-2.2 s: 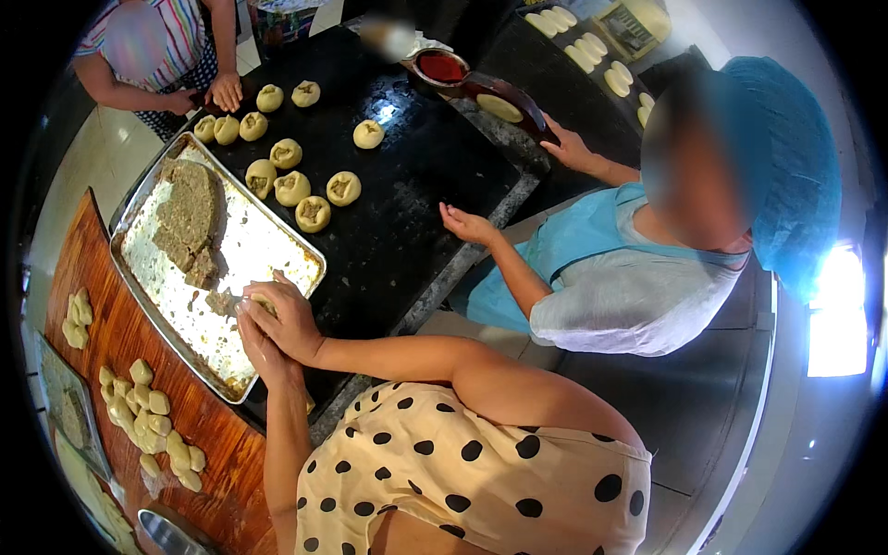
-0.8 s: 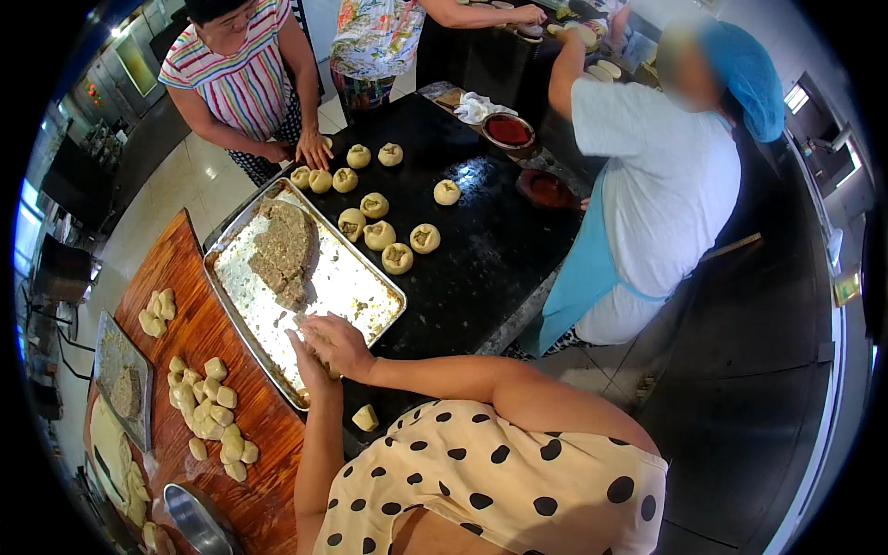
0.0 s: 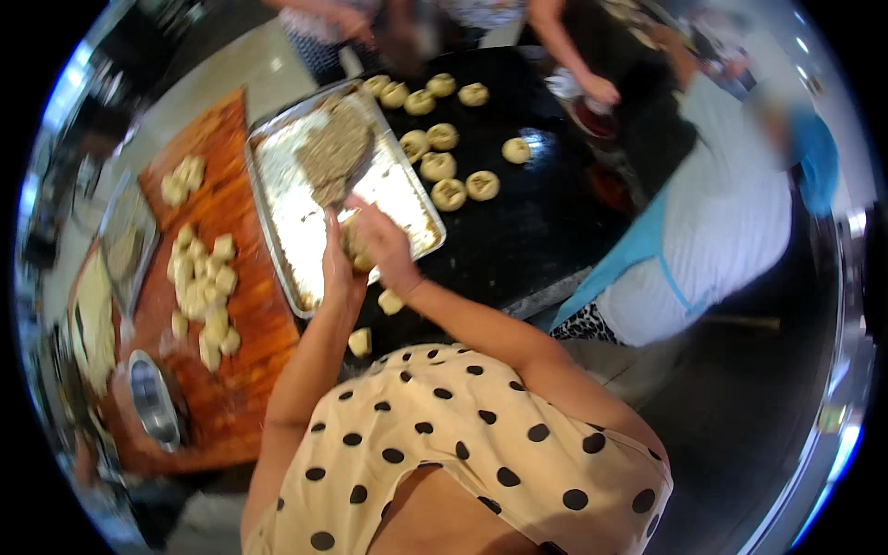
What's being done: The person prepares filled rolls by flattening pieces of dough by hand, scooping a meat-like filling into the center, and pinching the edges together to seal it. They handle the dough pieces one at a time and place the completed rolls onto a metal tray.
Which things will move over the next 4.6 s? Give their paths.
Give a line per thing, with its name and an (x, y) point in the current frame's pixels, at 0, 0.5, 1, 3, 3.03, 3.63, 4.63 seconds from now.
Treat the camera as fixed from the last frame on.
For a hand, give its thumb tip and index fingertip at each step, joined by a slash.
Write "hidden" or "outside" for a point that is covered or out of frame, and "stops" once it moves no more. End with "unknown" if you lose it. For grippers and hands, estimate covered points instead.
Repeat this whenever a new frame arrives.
filled dough roll: (358, 246) (380, 238) (367, 241) (402, 271) stops
left hand: (326, 215)/(359, 210) (355, 203)/(382, 215) (338, 209)/(370, 218) (405, 256)/(414, 232) (410, 259)/(416, 231) (364, 228)/(400, 223) (358, 224)/(397, 210)
right hand: (367, 219)/(361, 197) (381, 210)/(370, 207) (375, 207)/(355, 204) (383, 299)/(391, 214) (384, 299)/(391, 215) (386, 264)/(389, 212) (365, 269)/(370, 257)

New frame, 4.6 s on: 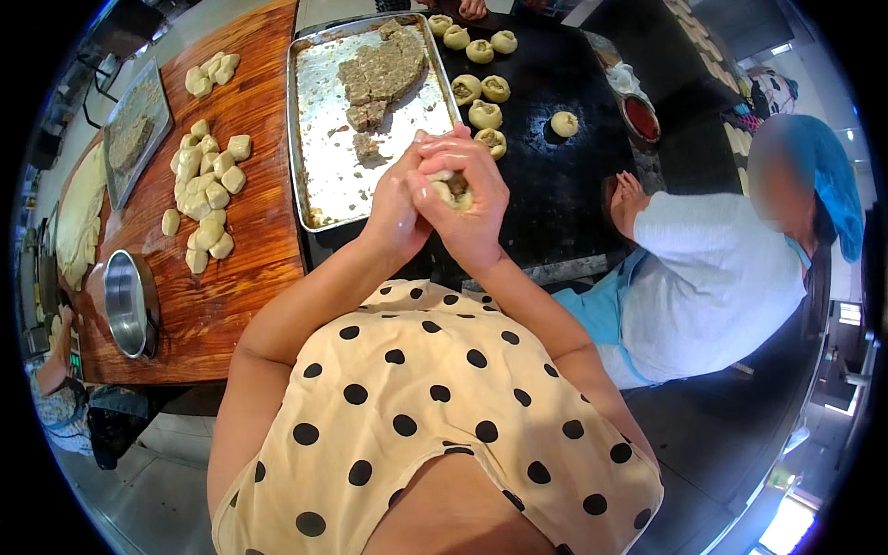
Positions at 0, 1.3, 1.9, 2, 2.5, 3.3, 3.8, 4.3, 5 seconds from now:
filled dough roll: (450, 189) (444, 192) (446, 212) (449, 212) (446, 213) (443, 212) (454, 206) (475, 221) (468, 226)
left hand: (416, 135)/(459, 134) (416, 135)/(464, 139) (443, 148)/(477, 153) (444, 147)/(475, 152) (461, 140)/(490, 172) (447, 147)/(471, 184) (439, 163)/(464, 168) (482, 147)/(512, 159) (486, 175)/(511, 179)
right hand: (418, 181)/(429, 169) (453, 170)/(447, 154) (440, 193)/(439, 179) (453, 188)/(446, 174) (419, 214)/(470, 141) (415, 215)/(442, 142) (424, 210)/(483, 137) (493, 187)/(480, 174) (513, 183)/(508, 184)

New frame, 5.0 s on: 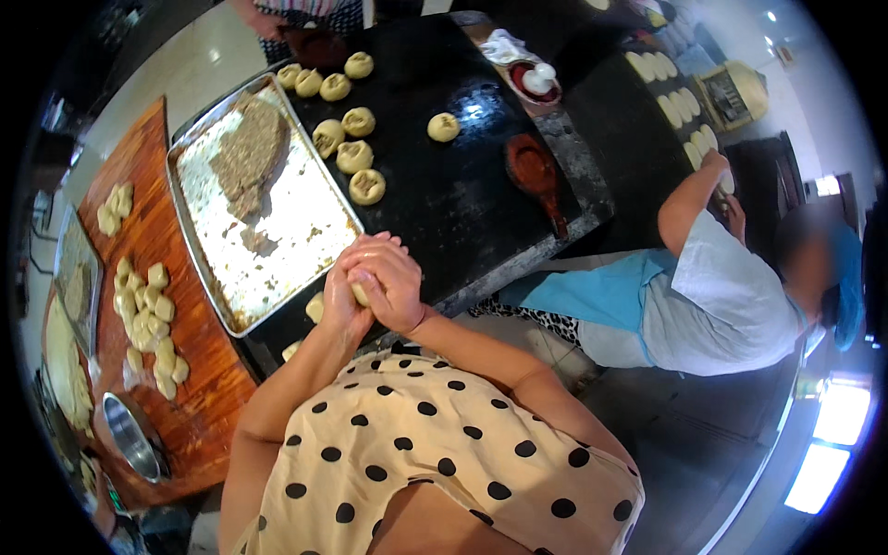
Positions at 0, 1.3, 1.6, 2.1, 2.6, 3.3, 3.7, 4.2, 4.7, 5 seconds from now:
filled dough roll: (362, 290) (433, 158) stops
piece of pale dough: (315, 308) (315, 308) (322, 314) (325, 293) (389, 296) (390, 296) (396, 294) (397, 289) (382, 290) (390, 292)
left hand: (351, 240)/(380, 233) (316, 369)/(295, 337) (307, 362)/(296, 333) (320, 321)/(315, 310) (323, 330)/(323, 320) (326, 326)/(329, 319) (313, 332)/(318, 328) (316, 347)/(320, 339) (336, 350)/(336, 333) (387, 339)/(389, 302)
right hand: (357, 258)/(356, 260) (351, 313)/(334, 294) (339, 321)/(319, 305) (335, 305)/(328, 283) (410, 309)/(388, 288) (394, 260)/(415, 236) (412, 247)/(432, 227) (367, 263)/(387, 237) (393, 271)/(415, 245) (407, 260)/(433, 240)

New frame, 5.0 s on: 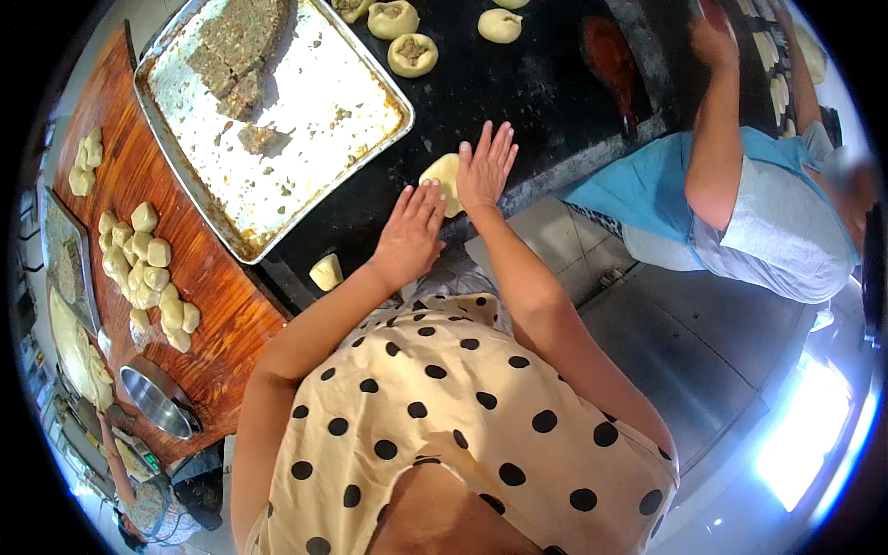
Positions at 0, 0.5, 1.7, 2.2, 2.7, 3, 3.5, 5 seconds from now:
piece of pale dough: (445, 185) (445, 184) (449, 180) (308, 243) (250, 258) (246, 245) (276, 201) (332, 173)
chunk of brown filling: (258, 139) (258, 139) (258, 139) (258, 139) (249, 164) (237, 167) (264, 199) (332, 175)
left hand: (440, 242)/(444, 197) (429, 248)/(430, 214) (408, 234)/(406, 222) (280, 238)/(297, 219) (224, 262)/(239, 236) (221, 247)/(235, 224) (252, 188)/(270, 169) (297, 137)/(346, 150)
right hand: (461, 144)/(493, 121) (450, 132)/(477, 105) (458, 182)/(474, 177) (323, 158)/(327, 149) (265, 167)/(255, 140) (255, 178)/(247, 132) (290, 217)/(263, 150) (332, 130)/(321, 140)

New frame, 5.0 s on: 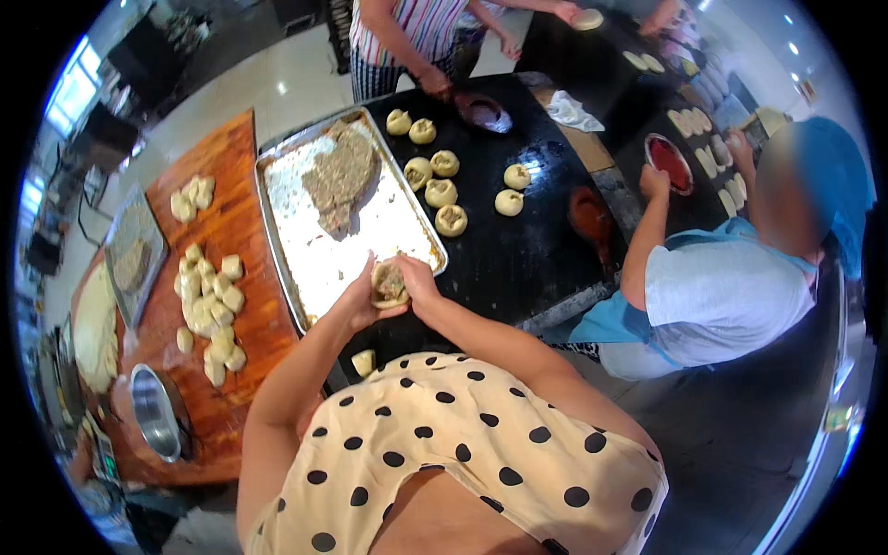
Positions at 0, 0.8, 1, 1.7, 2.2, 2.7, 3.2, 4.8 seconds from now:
piece of pale dough: (388, 284) (366, 278) (363, 262) (349, 269) (354, 273) (358, 277) hidden (369, 249)
chunk of brown filling: (390, 282) (370, 276) (366, 261) hidden hidden hidden hidden (366, 245)
left hand: (374, 252)/(400, 273) (356, 229)/(381, 270) (340, 233)/(371, 244) (319, 253)/(344, 251) (323, 257)/(348, 259) (342, 257)/(362, 257) (349, 249)/(374, 272) (331, 228)/(352, 227)
right hand: (393, 259)/(384, 264) (377, 239)/(363, 256) (378, 219)/(363, 233) (339, 257)/(338, 257) (349, 260)/(346, 263) (357, 257)/(353, 252) (369, 259)/(365, 254) (381, 219)/(368, 222)

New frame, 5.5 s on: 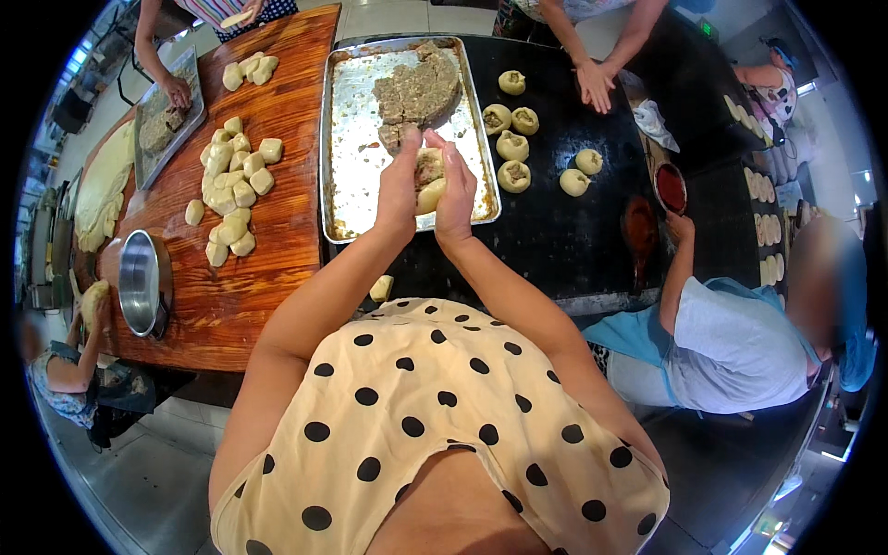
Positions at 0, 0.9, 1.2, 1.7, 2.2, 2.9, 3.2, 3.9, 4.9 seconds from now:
piece of pale dough: (429, 180) (469, 172) (460, 169) (459, 193) (455, 186) (478, 202) (479, 194) (456, 201) (489, 235)
chunk of brown filling: (429, 166) (453, 165) (461, 165) hidden hidden hidden hidden hidden hidden
left hand: (405, 132)/(430, 150) (440, 146)/(459, 151) (431, 129)/(459, 142) (453, 166)/(472, 167) (460, 174)/(469, 172) (471, 170)/(491, 185) (471, 174)/(481, 171) (464, 202)/(477, 179) (489, 195)/(499, 185)
right hand: (449, 149)/(433, 135) (455, 154)/(457, 137) (498, 146)/(461, 136) (474, 170)/(458, 160) (484, 176)/(493, 142) (506, 184)/(481, 176) (490, 182)/(489, 163) (433, 237)/(479, 159) (495, 208)/(483, 186)

